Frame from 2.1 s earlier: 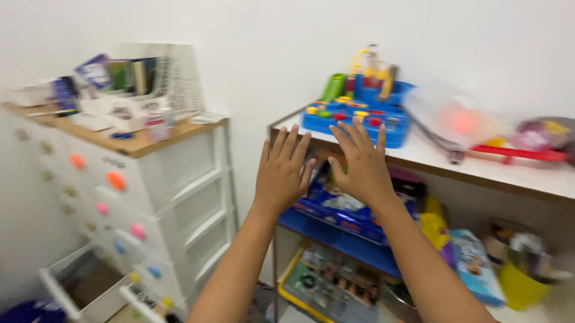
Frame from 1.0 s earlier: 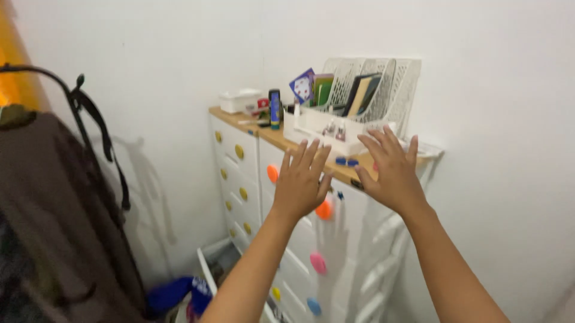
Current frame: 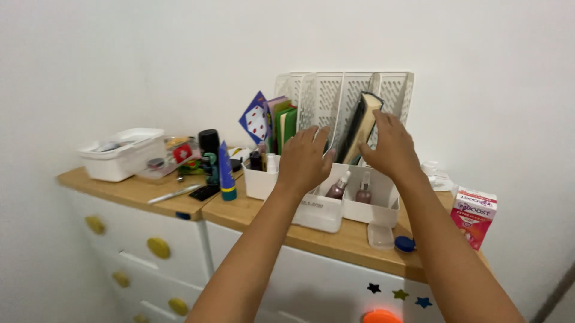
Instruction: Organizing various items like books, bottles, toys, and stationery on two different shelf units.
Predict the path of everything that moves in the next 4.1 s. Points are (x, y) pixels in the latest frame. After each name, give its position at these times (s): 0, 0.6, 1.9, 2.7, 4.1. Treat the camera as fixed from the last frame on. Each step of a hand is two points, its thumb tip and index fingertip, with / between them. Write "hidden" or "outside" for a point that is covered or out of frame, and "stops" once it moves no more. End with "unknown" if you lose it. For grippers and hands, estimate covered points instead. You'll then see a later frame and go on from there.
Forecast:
thick dark blue book: (361, 126) (358, 112) (336, 116) (327, 113) (327, 113)
purple patterned card: (255, 119) (255, 119) (255, 119) (274, 93) (314, 120)
green zippered book: (287, 127) (287, 127) (287, 127) (287, 127) (305, 135)
left hand: (333, 154)/(327, 130) (365, 142)/(350, 128) (339, 137)/(335, 127) (289, 104)/(278, 99) (306, 135)/(300, 133)
right hand: (361, 146)/(375, 113) (352, 127)/(366, 124) (344, 125)/(367, 90) (299, 131)/(307, 120) (308, 145)/(326, 136)

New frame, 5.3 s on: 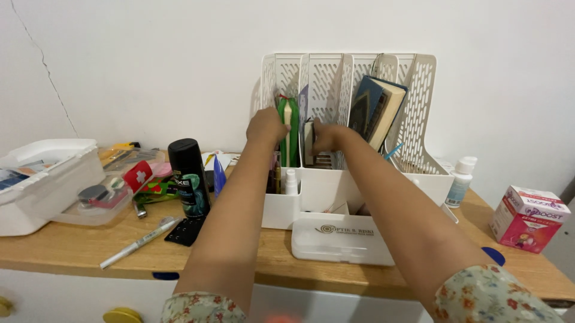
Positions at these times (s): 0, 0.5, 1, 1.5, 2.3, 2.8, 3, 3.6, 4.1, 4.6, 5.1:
thick dark blue book: (376, 114) (376, 114) (366, 119) (387, 88) (361, 67) (335, 118) (335, 113) (330, 117) stops
lilac booklets: hidden (268, 93) (265, 107) stops
pink dropper bottle: (376, 206) (376, 206) (376, 206) (376, 206) (376, 206) (376, 206) (376, 206) (376, 206) (376, 206) (373, 204) (412, 183)
left hand: (289, 129)/(277, 122) (291, 119)/(286, 112) (311, 128)/(313, 111) (304, 138)/(311, 126) (303, 132)/(304, 125) (311, 133)/(312, 120) (332, 141)/(331, 132) (342, 159)/(335, 168) (339, 162)/(332, 172) (355, 163)/(349, 154) (421, 180)/(405, 159)
right hand: (312, 154)/(319, 116) (381, 84)/(403, 62) (348, 120)/(367, 123) (377, 90)/(386, 93) (353, 69)/(362, 69) (324, 120)/(343, 120) (332, 130)/(347, 131) (346, 149)/(343, 145) (364, 168)/(365, 164) (382, 182)/(378, 177) (423, 150)/(419, 145)

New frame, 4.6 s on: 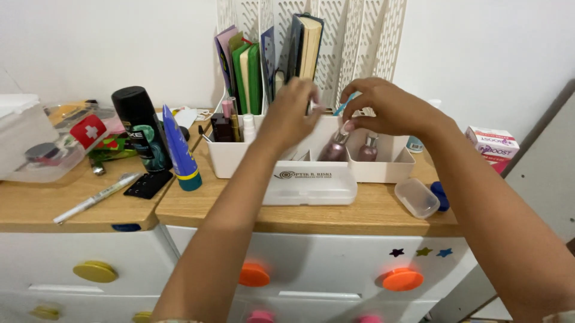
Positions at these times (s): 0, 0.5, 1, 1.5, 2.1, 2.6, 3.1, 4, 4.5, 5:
pink dropper bottle: (335, 148) (373, 123) (395, 137) (375, 149) stops
translucent glasses case: (309, 184) (309, 184) (309, 184) (309, 184) (330, 190) (289, 185) (256, 191) (289, 187) stops
black Axe deodorant can: (142, 129) (142, 129) (142, 129) (142, 129) (142, 129) (142, 129) (142, 129) (112, 135) (83, 133) (70, 131)
blue tube: (181, 149) (181, 149) (181, 149) (181, 149) (181, 149) (181, 149) (181, 149) (139, 130) (117, 132) (101, 131)
white pen: (96, 198) (96, 198) (96, 198) (96, 198) (96, 198) (96, 198) (96, 198) (96, 198) (96, 198) (105, 178)
left hand: (322, 110)/(316, 102) (385, 123)/(371, 103) (373, 139)/(385, 126) (368, 131)/(371, 124) (310, 218)/(311, 177) (272, 207)/(277, 174) (218, 204)/(214, 178) (129, 144)/(109, 127) (101, 153)/(71, 139) (98, 188)/(98, 188)
right hand: (348, 129)/(345, 124) (388, 90)/(384, 86) (404, 113)/(400, 107) (378, 138)/(376, 123) (339, 210)/(326, 170) (306, 206)/(293, 168) (247, 201)/(245, 168) (142, 144)/(162, 134) (142, 145)/(173, 143) (142, 203)/(160, 177)

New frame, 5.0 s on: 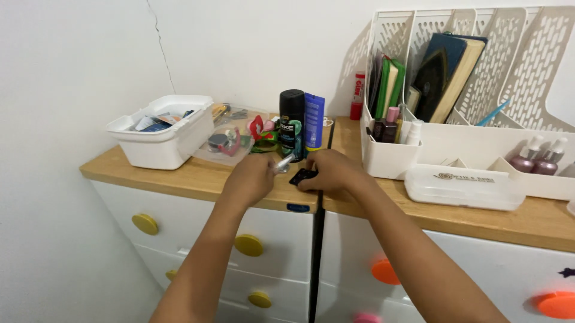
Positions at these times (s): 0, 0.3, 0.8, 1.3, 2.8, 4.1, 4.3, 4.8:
white pen: (283, 164) (249, 141) hidden hidden (262, 162) stops
black blister pack: (302, 178) (297, 179) (284, 169) stops
clear first-aid lid with red handle: (228, 136) (228, 136) (237, 126) (147, 91) (146, 117) (155, 115) (162, 118) (155, 118)
white plastic first-aid box: (164, 134) (164, 134) (164, 134) (164, 134) (164, 134) (162, 148) (164, 151) (157, 151)
left hand: (274, 172)/(271, 172) (243, 147)/(240, 147) (226, 153)/(208, 144) (131, 97)/(109, 115) (94, 111)/(103, 111) (109, 102)/(144, 108) (121, 107)/(154, 112) (160, 106)/(186, 111)
right hand: (303, 189)/(312, 169) (300, 187)/(306, 174) (279, 176)/(283, 165) (240, 161)/(245, 153) (237, 171)/(239, 160) (177, 148)/(178, 102) (180, 161)/(177, 115) (177, 163)/(173, 116)

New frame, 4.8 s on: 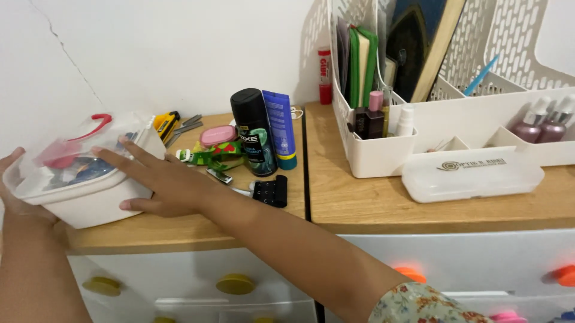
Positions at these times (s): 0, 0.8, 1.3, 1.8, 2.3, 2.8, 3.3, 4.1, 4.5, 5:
translucent glasses case: (472, 175) (472, 175) (472, 175) (472, 175) (455, 173) (486, 175) (456, 170) stops
clear first-aid lid with red handle: (79, 151) (78, 150) (85, 141) (99, 138) stops
white plastic first-aid box: (94, 191) (81, 194) (80, 202) outside stops
small clear plastic case: hidden hidden hidden (571, 161) (571, 161) (544, 163) (520, 165) (508, 169) (501, 174) (493, 176)
blue contact lens case: hidden hidden hidden outside outside outside (563, 160) (517, 159) (521, 160) (500, 151)
left hand: (82, 134)/(121, 131) (17, 151)/(54, 142) (31, 162)/(19, 147) (302, 151)/(295, 121) (439, 188)/(426, 150) (460, 188)/(450, 158) (548, 187)/(552, 159) (532, 187)/(531, 165) (536, 190)/(526, 168) (539, 194)/(526, 173)
right hand: (121, 211)/(97, 150) (118, 219)/(94, 150) (129, 186)/(117, 139) (339, 150)/(336, 129) (466, 187)/(449, 147) (495, 167)/(485, 131) (530, 182)/(536, 151) (568, 176)/(549, 158) outside/(561, 153) (571, 167)/(553, 146)

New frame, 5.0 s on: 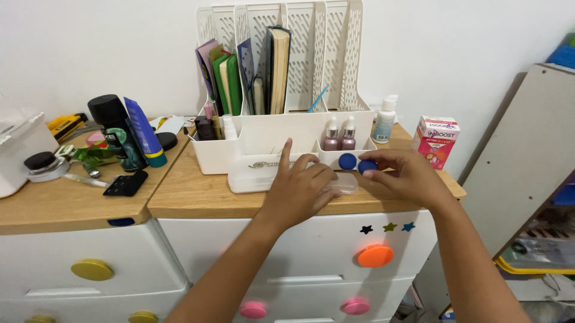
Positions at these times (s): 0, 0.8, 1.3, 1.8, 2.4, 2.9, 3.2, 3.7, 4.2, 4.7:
thick dark blue book: (278, 71) (278, 71) (278, 71) (278, 71) (278, 71) (268, 64) (256, 69) stops
lilac booklets: (207, 61) (207, 61) (207, 61) (207, 61) (207, 61) (197, 55) (208, 60) (199, 51) (191, 58) hidden
blue contact lens case: (358, 164) (340, 175) stops
pink Imboost carton: (435, 142) (435, 142) (435, 142) (392, 145) (392, 135) stops
left hand: (339, 195)/(333, 178) (338, 196)/(332, 164) (343, 193)/(333, 165) (353, 187)/(350, 166) (236, 125)/(229, 113) (207, 79)/(182, 70) (221, 87)/(216, 68) (227, 83)/(215, 62) (247, 141)/(234, 103) (477, 200)/(471, 150)
right hand: (367, 176)/(360, 159) (346, 183)/(338, 166) (430, 128)/(446, 114) (378, 162)/(411, 123) (325, 143)/(332, 106) (257, 69)/(276, 58) (252, 73)/(264, 65) (263, 97)/(281, 67) (309, 151)/(324, 112) (560, 239)/outside

